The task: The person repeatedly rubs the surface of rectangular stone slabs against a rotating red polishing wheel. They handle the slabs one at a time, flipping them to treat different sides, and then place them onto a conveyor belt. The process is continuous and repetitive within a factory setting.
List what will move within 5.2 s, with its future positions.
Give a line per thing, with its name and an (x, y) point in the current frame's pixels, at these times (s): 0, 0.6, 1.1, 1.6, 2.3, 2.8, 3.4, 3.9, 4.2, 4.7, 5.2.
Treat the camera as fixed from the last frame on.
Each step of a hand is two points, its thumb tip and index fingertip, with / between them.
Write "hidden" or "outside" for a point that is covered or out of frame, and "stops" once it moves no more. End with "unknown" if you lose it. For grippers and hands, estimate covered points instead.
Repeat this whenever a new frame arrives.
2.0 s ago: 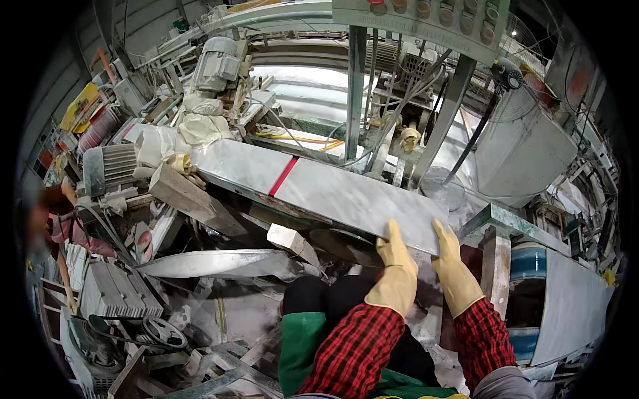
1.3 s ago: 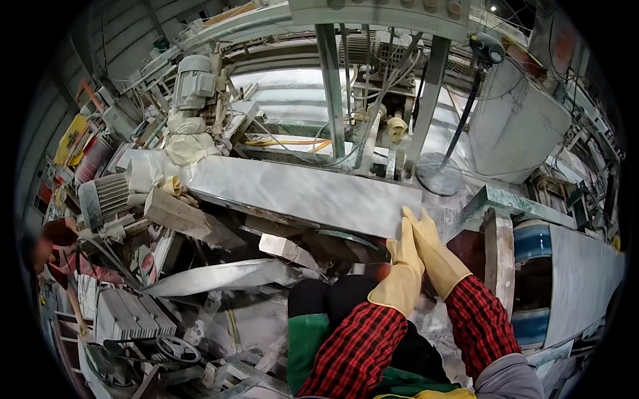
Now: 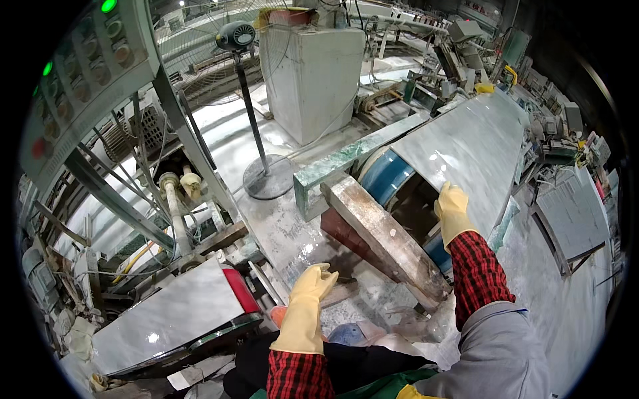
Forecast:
grey-white rectangular marble slab: (446, 178) (424, 184) (426, 200) (431, 201) (391, 236) (392, 232) (404, 223) stops
left hand: (336, 275)/(326, 266) (347, 276)/(338, 263) (343, 287)/(336, 276) (357, 280)/(348, 273) (351, 279)/(341, 269) (354, 277)/(345, 267) (343, 260)/(338, 256) (316, 254)/(308, 249) (334, 269)/(327, 263) stops
right hand: (443, 198)/(448, 188) (432, 201)/(433, 200) (436, 193)/(449, 173) (447, 193)/(458, 193) (411, 224)/(421, 214) (414, 240)/(419, 235) (416, 237)/(426, 233) (416, 238)/(422, 236) stops

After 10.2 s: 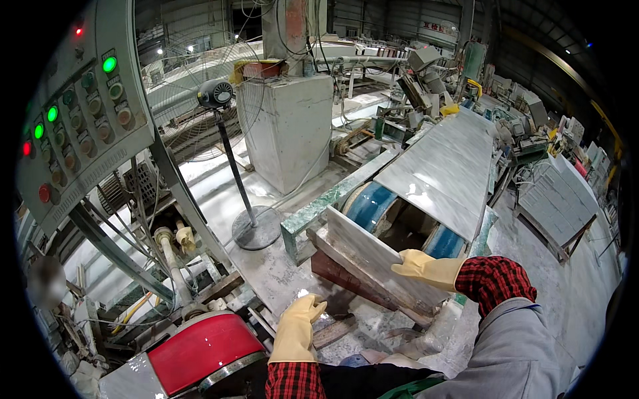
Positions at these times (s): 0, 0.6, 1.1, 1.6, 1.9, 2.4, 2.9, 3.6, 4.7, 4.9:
grey-white rectangular marble slab: (379, 257) (366, 279) (219, 341) (191, 353) (196, 358) (189, 364) (181, 364) (177, 364) (176, 369) (169, 364)
left hand: (325, 305)/(321, 300) (312, 318)/(306, 315) (277, 306)/(279, 290) (212, 331)/(223, 323) (206, 341)/(208, 335) (219, 338)/(229, 335) (223, 335)/(226, 331) (232, 328)/(231, 324) (237, 329)/(239, 324) (268, 316)/(274, 314)
right hand: (395, 268)/(401, 264) (395, 265)/(400, 257) (304, 290)/(303, 285) (277, 270)/(275, 262) (259, 276)/(256, 262) (249, 282)/(245, 267) (233, 291)/(232, 279) (227, 293)/(229, 279) (249, 315)/(245, 314) (273, 293)/(270, 292)

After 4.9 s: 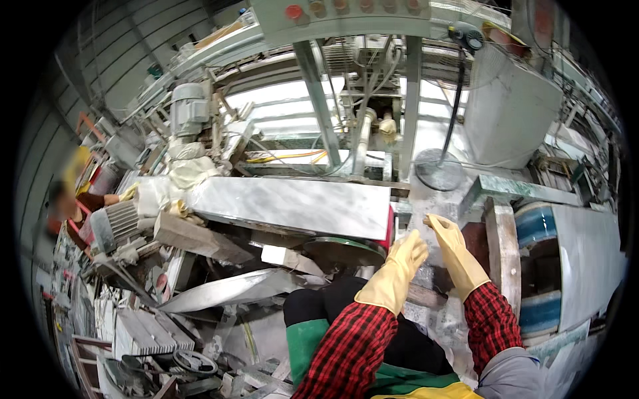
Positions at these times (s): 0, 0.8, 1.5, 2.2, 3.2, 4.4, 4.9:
grey-white rectangular marble slab: (573, 264) (570, 251) (558, 248) (551, 249) (521, 252) (521, 251) (509, 251)
left hand: (415, 231)/(417, 234) (448, 258)/(441, 252) (459, 272)/(458, 262) (454, 277)/(453, 269) (452, 274)/(448, 267) (457, 272)/(453, 263) (461, 273)/(459, 265)
right hand: (432, 218)/(428, 217) (551, 271)/(560, 265) (559, 263)/(562, 267) (552, 269)/(568, 264) (528, 260)/(536, 262) (527, 267)/(531, 268) (519, 270)/(524, 271)

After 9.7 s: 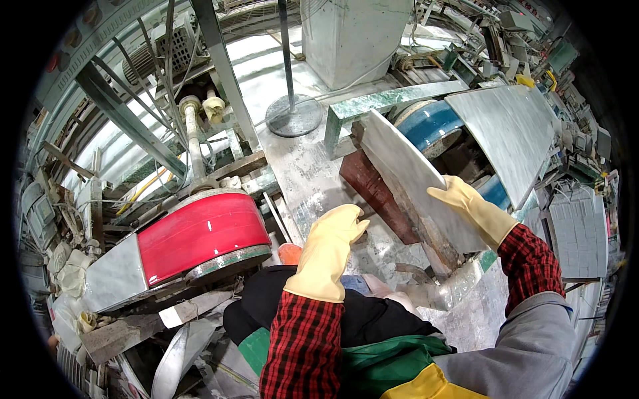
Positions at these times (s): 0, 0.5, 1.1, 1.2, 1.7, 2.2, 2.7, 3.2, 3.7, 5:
grey-white rectangular marble slab: (414, 182) (416, 183) (414, 182) (414, 186) (281, 158) (189, 224) (191, 232) (181, 238) (178, 246) (177, 236)
left hand: (366, 223)/(358, 217) (365, 223)/(358, 216) (369, 222)/(361, 213) (371, 223)/(364, 214) (332, 207)/(324, 184) (227, 207)/(242, 201) (197, 227)/(218, 222) (249, 212)/(250, 207) (239, 216)/(238, 208) (343, 194)/(342, 194)
right hand: (430, 192)/(434, 188) (430, 192)/(435, 188) (433, 190)/(436, 185) (434, 192)/(435, 186) (345, 169)/(343, 163) (281, 147)/(284, 113) (271, 164)/(271, 147) (250, 169)/(254, 156) (239, 176)/(248, 162) (449, 190)/(459, 178)

